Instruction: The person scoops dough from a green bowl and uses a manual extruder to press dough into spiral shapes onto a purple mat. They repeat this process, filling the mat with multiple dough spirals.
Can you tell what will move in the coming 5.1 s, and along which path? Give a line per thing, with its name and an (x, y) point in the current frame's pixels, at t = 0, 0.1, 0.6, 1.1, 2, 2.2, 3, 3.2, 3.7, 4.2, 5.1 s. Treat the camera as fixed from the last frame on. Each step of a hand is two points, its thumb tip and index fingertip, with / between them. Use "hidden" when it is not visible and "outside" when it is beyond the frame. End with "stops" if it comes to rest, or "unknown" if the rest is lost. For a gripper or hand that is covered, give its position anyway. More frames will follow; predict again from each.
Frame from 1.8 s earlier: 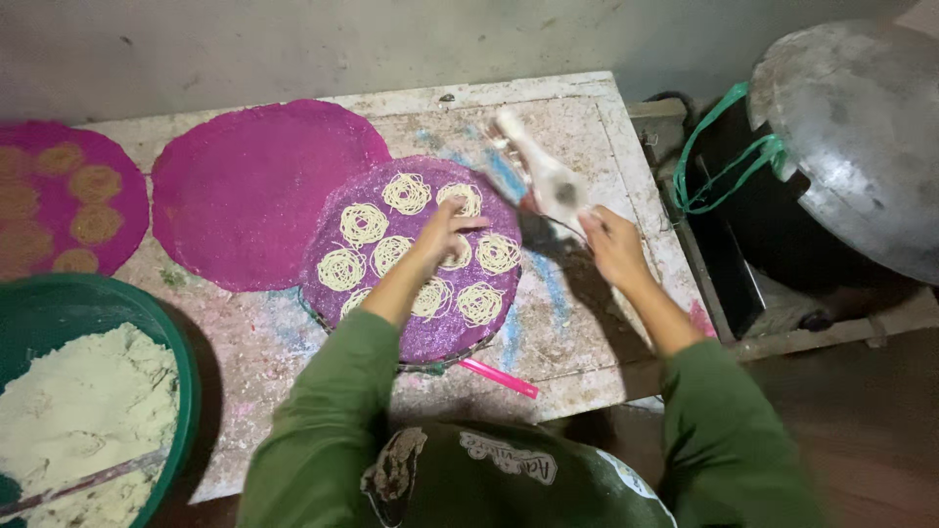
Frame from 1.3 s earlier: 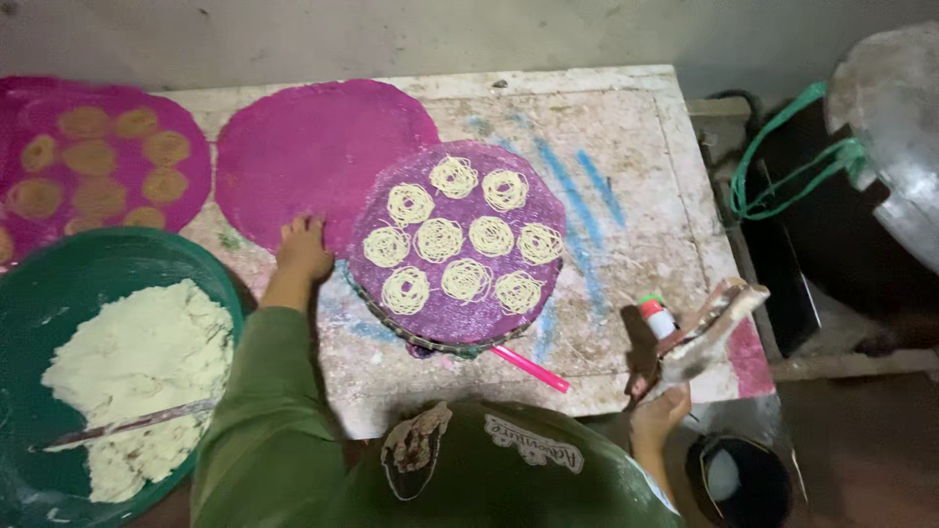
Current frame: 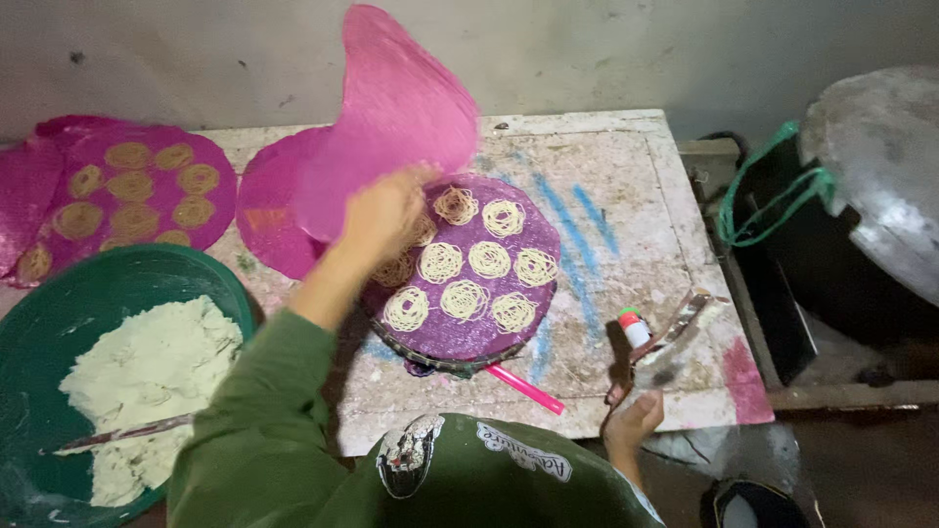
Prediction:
wooden hand-press dough extruder: (663, 349) (665, 354) (658, 345) (300, 432) (115, 378) (129, 359) outside outside (16, 380) (35, 386) outside
round purple mesh mat: (393, 125) (438, 165) (456, 254) (451, 233) stops
left hand: (413, 192)/(427, 172) (459, 240)/(468, 217) (497, 330)/(498, 298) (304, 438)/(306, 379) (116, 429)/(159, 407) (140, 395)/(162, 377) (26, 412)/(7, 409) (22, 403)/outside (70, 372)/outside (59, 430)/(66, 405) (51, 381)/(20, 366)
right hand: (667, 385)/(633, 371) (668, 384)/(634, 373) (667, 368)/(638, 368) (385, 421)/(374, 361) (120, 300)/(70, 290) (76, 324)/(25, 294) (137, 349)/(115, 328) (79, 288)/(61, 294) (53, 340)/(6, 333) (171, 309)/(145, 290) (104, 326)/(74, 313)

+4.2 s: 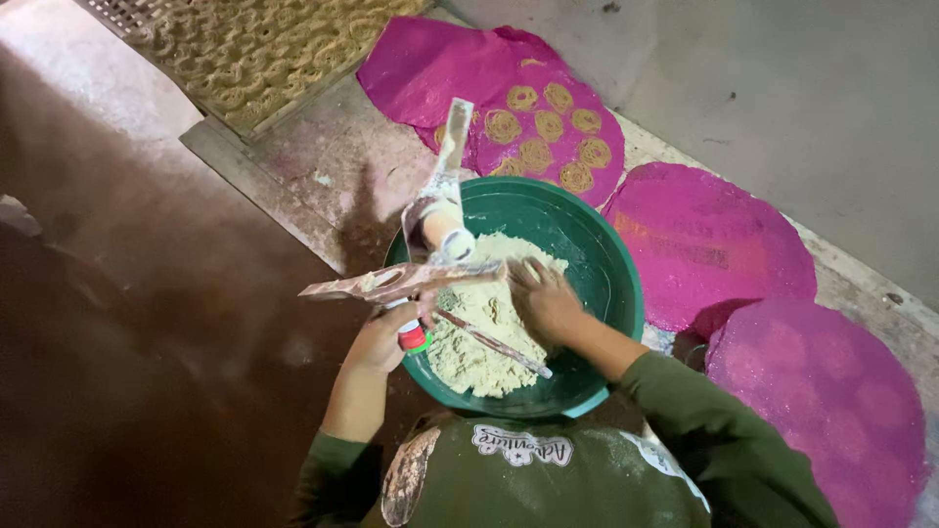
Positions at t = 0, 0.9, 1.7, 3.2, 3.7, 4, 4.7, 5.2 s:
wooden hand-press dough extruder: (425, 264) (425, 244) (406, 242) (408, 249) (463, 290) (438, 286) (444, 276) (441, 273)
long wooden spatula: (491, 342) (491, 342) (491, 342) (532, 315) (540, 285) (572, 267) (527, 277) (545, 263)
left hand: (420, 310)/(428, 291) (451, 278)/(440, 250) (434, 263)/(401, 224) (436, 267)/(397, 221) (490, 315)/(483, 276) (457, 295)/(450, 248) (463, 290)/(454, 239) (466, 295)/(451, 235)
right hand: (529, 270)/(525, 243) (494, 256)/(480, 229) (486, 285)/(478, 267) (533, 321)/(508, 315) (512, 310)/(514, 297) (579, 287)/(571, 279) (505, 300)/(489, 281) (521, 293)/(516, 280)

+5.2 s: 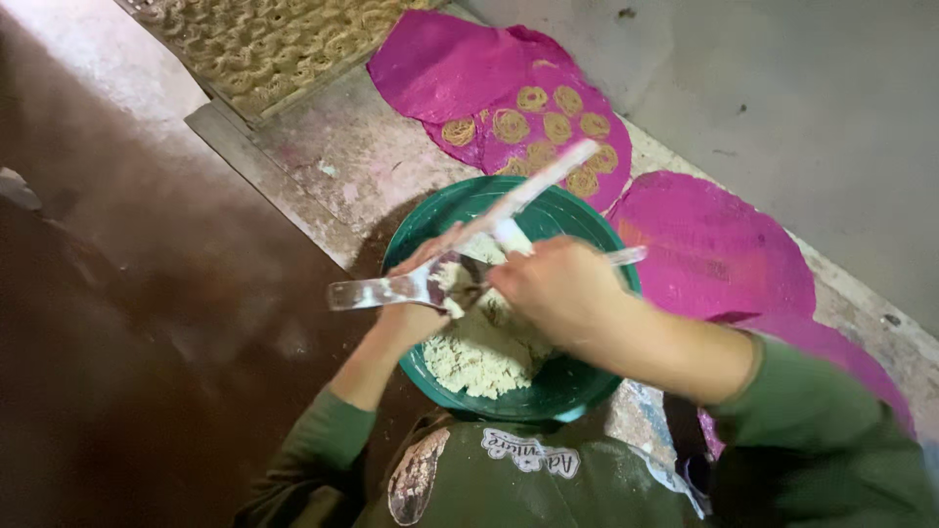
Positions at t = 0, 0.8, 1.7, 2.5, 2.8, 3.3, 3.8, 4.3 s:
wooden hand-press dough extruder: (445, 271) (435, 251) (597, 326) (848, 506) outside (808, 473) (812, 463) (817, 456)
long wooden spatula: (550, 267) (579, 253) (464, 346) stops
left hand: (468, 295)/(456, 234) (455, 271)/(441, 225) (539, 377)/(564, 352) outside/(819, 491) (853, 485)/(932, 416) (738, 354)/(757, 362) (745, 338)/(765, 355) (751, 332)/(783, 355)
right hand: (525, 295)/(521, 282) (559, 276)/(536, 259) (696, 320)/(644, 240) outside outside outside outside (866, 523)/outside

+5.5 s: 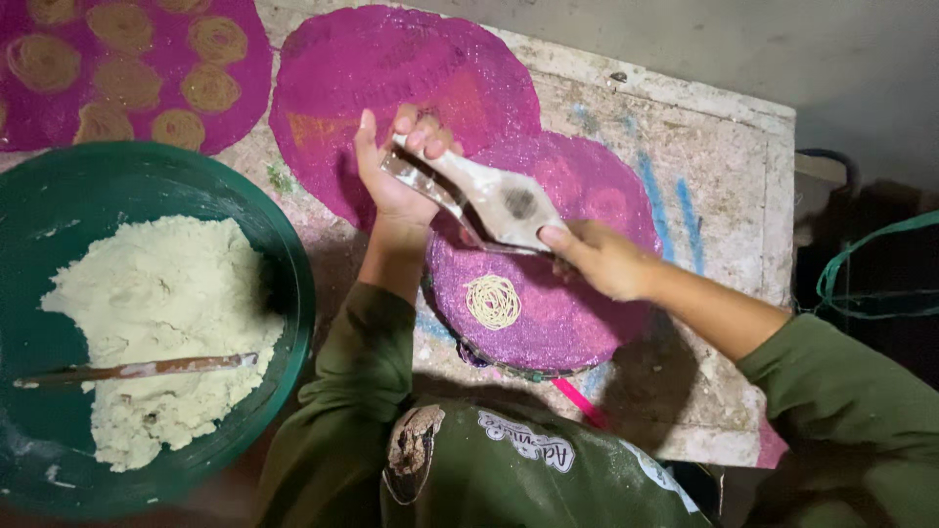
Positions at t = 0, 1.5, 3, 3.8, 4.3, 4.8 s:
wooden hand-press dough extruder: (502, 205) (542, 167) (546, 136) (569, 171) (578, 151) (592, 146)
left hand: (366, 116)/(400, 139) (433, 202)/(434, 163) (440, 60)/(480, 74) (473, 67)/(515, 73) (487, 44)/(515, 82) (494, 50)/(522, 80)
right hand: (551, 231)/(555, 264) (584, 203)/(576, 224) (589, 162)/(595, 186) (618, 182)/(603, 223) (618, 172)/(621, 205) (628, 167)/(634, 201)

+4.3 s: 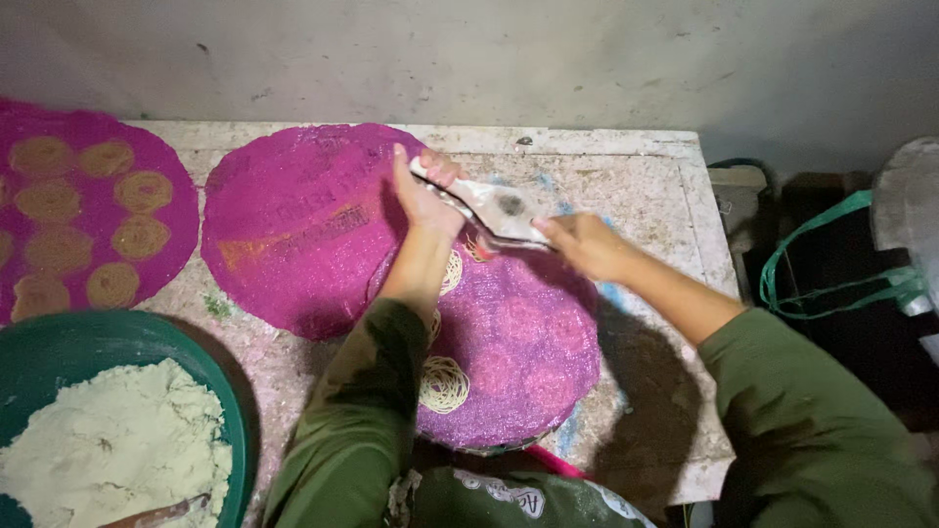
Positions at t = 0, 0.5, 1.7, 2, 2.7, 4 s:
wooden hand-press dough extruder: (496, 210) (508, 203) (477, 248) outside (58, 521) outside
long wooden spatula: (159, 513) (159, 513) (159, 513) (159, 513) hidden (75, 507)
left hand: (389, 137)/(422, 163) (398, 140)/(428, 160) (482, 295)/(479, 272) outside outside outside
right hand: (537, 221)/(553, 247) (545, 215)/(563, 242) (541, 309)/(544, 272) outside/(398, 449) (109, 401)/(48, 409) (187, 467)/(176, 459)

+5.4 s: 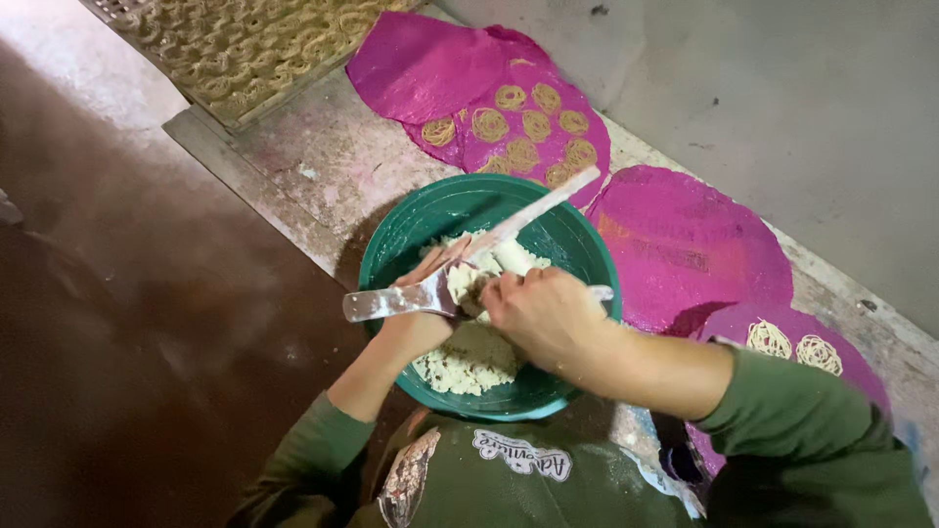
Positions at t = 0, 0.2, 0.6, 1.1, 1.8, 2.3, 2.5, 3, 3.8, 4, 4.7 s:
wooden hand-press dough extruder: (455, 282) (436, 274) (411, 228) (420, 250) (452, 291) (445, 287) (417, 284) (390, 255) (326, 206) (383, 226) (648, 495)
long wooden spatula: (540, 293) (556, 284) (480, 308) (523, 285) (531, 294) (522, 299) (555, 285) (513, 274) (449, 295) (448, 327) (448, 327)
left hand: (467, 304)/(466, 249) (451, 284)/(440, 234) (434, 248)/(426, 208) (425, 259)/(398, 204) (466, 315)/(472, 272) (456, 307)/(455, 253) (438, 299)/(441, 245) (418, 277)/(393, 226) (357, 230)/(341, 217) (397, 271)/(404, 267) (633, 522)/(643, 476)
right hand: (522, 305)/(508, 285) (539, 300)/(523, 278) (502, 321)/(486, 291) (527, 298)/(519, 288) (517, 320)/(510, 305) (497, 311)/(495, 299) (548, 306)/(544, 293) (519, 295)/(508, 272) (476, 312)/(459, 287) (489, 267)/(489, 208) outside

